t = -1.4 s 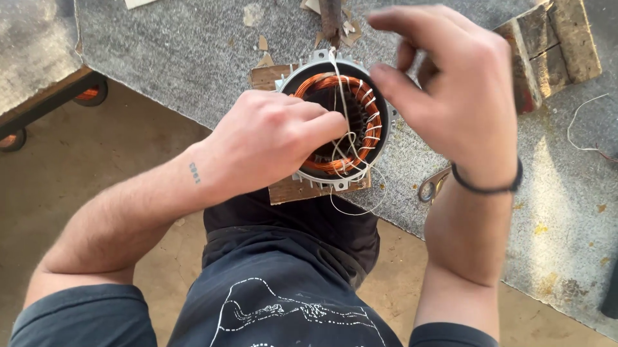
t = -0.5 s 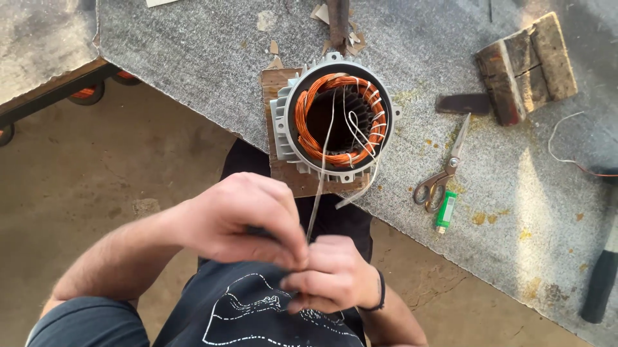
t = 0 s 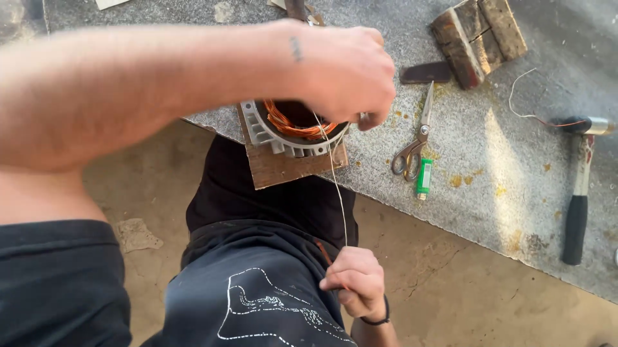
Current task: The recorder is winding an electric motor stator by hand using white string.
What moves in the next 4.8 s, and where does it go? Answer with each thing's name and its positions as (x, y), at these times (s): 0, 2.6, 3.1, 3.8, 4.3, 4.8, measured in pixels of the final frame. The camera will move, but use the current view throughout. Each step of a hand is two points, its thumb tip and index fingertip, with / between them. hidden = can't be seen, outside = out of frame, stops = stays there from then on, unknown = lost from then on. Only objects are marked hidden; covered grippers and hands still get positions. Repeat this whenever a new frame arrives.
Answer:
electric motor stator with copper windings: (297, 120) (297, 120) (297, 120) (297, 120) (307, 85) (305, 84)
white string: (335, 178) hidden (328, 158) (279, 171) (322, 88) (321, 90)
copper wire needle: (325, 254) hidden (305, 209) (321, 153) (337, 36) (324, 47)
left hand: (364, 112)/(374, 120) (308, 92)/(312, 83) (286, 206)/(297, 187) (294, 157)/(303, 129) (282, 66)/(280, 38) (282, 66)/(280, 38)

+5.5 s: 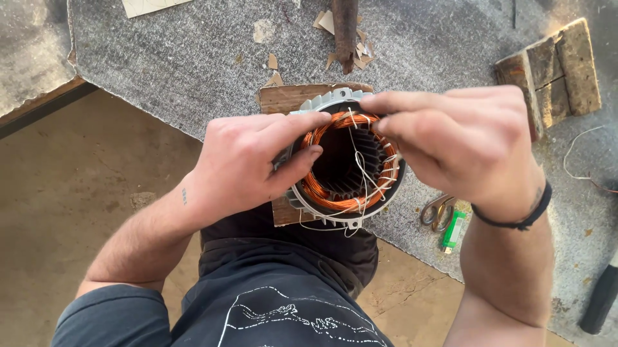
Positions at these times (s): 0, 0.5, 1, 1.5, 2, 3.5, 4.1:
electric motor stator with copper windings: (346, 160) (352, 165) (358, 160) (365, 166) (377, 163) (364, 157) (364, 157)
white string: (365, 188) (374, 190) (369, 173) (380, 176) (393, 159) (316, 202) (374, 232)
copper wire needle: (379, 133) (388, 125) (397, 117) (406, 110) hidden (359, 142) (389, 318)
left hand: (317, 149)/(326, 118) (299, 150)/(302, 128) (313, 154)/(314, 135) (351, 146)/(343, 139) (364, 135)/(357, 129) (334, 151)/(337, 129) (368, 122)/(377, 107)
right hand: (385, 125)/(393, 123) (371, 131)/(389, 135) (364, 103)/(385, 102) (365, 101)/(380, 86) (378, 90)/(376, 84) (354, 179)/(363, 164) outside

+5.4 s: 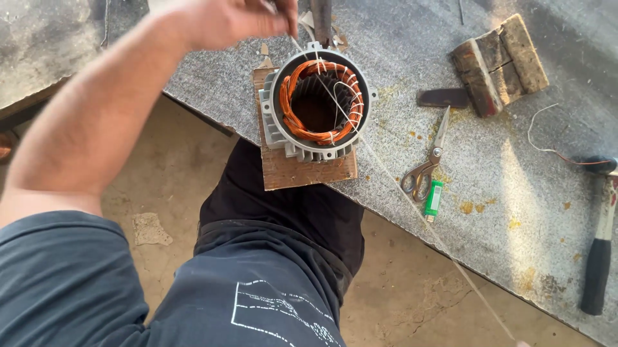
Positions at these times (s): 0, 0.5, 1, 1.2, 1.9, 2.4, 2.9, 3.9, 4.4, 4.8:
electric motor stator with copper windings: (317, 102) (317, 102) (317, 102) (317, 102) (317, 102) (317, 102) (317, 102) (300, 123) stops
white string: (386, 172) (404, 191) (358, 159) (341, 147) (311, 197) (309, 205) (306, 191) (318, 165) (301, 164) (312, 166)
copper wire needle: hidden hidden hidden hidden (305, 246) (310, 225) (290, 204) (334, 101) (309, 83) (307, 95)
left hand: (285, 25)/(289, 26) (305, 78)/(304, 64) (343, 224)/(342, 201) (329, 240)/(328, 207) (274, 252)/(272, 252) (261, 204)/(265, 228) (256, 190)/(264, 216) (262, 172)/(267, 165) (250, 163)/(250, 156) (249, 163)/(250, 157)

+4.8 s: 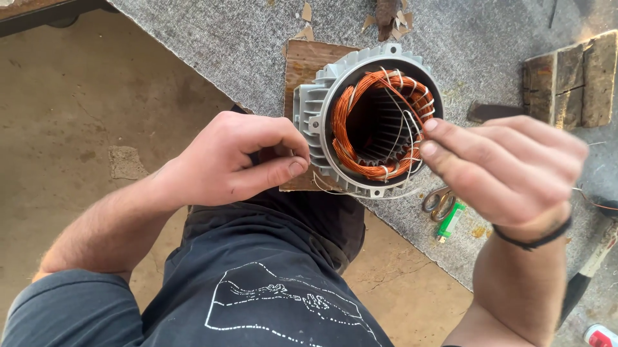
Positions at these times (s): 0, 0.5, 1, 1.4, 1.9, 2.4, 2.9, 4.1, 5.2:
electric motor stator with copper windings: (375, 121) (381, 130) (381, 130) (381, 130) (376, 120) (381, 123) (378, 122) (406, 128) (384, 124)
white string: (386, 198) (414, 162) (413, 170) (390, 185) (391, 163) (404, 157) (419, 156) (422, 162) (436, 166)
copper wire needle: (403, 100) (419, 99) (441, 108) (400, 88) (391, 69) (403, 75) (403, 79) (419, 110) (434, 104)
left hand: (301, 167)/(302, 158) (366, 71)/(376, 57) (375, 78)/(377, 65) (361, 69)/(371, 50) (323, 63)/(353, 44) (332, 71)/(357, 57) (328, 68)/(352, 55) (330, 70)/(343, 53) (330, 80)/(357, 58)
right hand: (421, 145)/(431, 145) (441, 129)/(443, 135) (423, 88)/(437, 91) (402, 109)/(419, 115) (401, 114)/(412, 113) (408, 112)/(434, 114) (403, 118)/(430, 123) (419, 84)/(423, 86) (422, 111)/(453, 119)

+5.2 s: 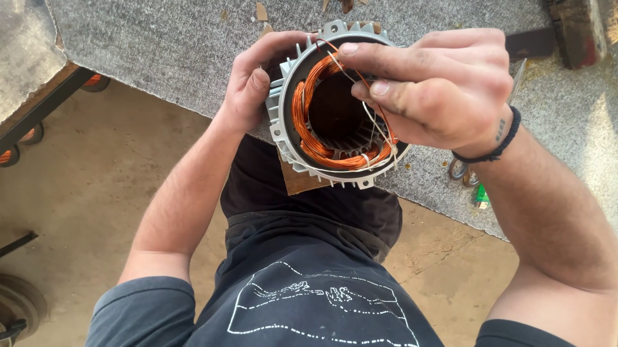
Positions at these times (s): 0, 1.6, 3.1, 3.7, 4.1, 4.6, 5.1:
electric motor stator with copper windings: (340, 106) (344, 106) (247, 59) (359, 116) (368, 124) (406, 182) (406, 182)
white string: (384, 149) (389, 154) (316, 175) (400, 120) (381, 129) (403, 146) (421, 158)
copper wire needle: (361, 77) (333, 53) (363, 78) (386, 65) hidden hidden hidden
left hand: (260, 79)/(305, 36) (307, 58)/(322, 34) (264, 124)/(287, 61) (299, 170)/(291, 113) (316, 173)/(303, 159) (444, 318)/(477, 295) (384, 179)/(359, 175)
right hand: (355, 88)/(386, 90) (366, 102)/(382, 104) (389, 91)/(373, 63) (358, 60)/(369, 40) (366, 62)/(379, 47) (346, 83)/(361, 65) (391, 83)/(401, 73)

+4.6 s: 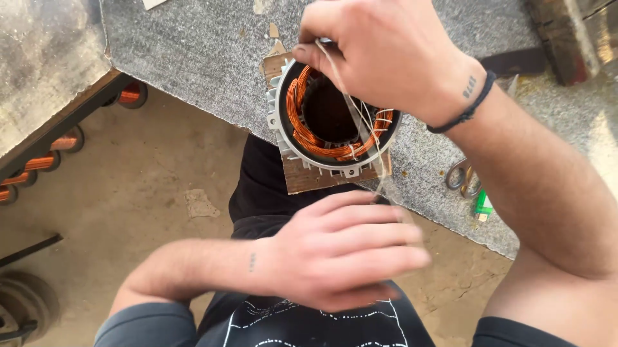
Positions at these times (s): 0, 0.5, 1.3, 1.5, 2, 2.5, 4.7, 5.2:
white string: (357, 118) (370, 123) (461, 137) (405, 180) (322, 192) (371, 164) (465, 185) (463, 189)
copper wire needle: hidden hidden hidden hidden (342, 340) (415, 275) hidden hidden
left hand: (395, 288)/(419, 250) (334, 139)/(309, 132) (325, 97)/(313, 92) (319, 127)/(309, 123) outside (394, 16)/(443, 20) (361, 14)/outside (353, 9)/outside
right hand: (300, 53)/(315, 42) (332, 45)/(342, 39) (564, 79)/(549, 90) (522, 173)/(523, 166) (328, 261)/(336, 244) (417, 305)/(407, 271) unknown

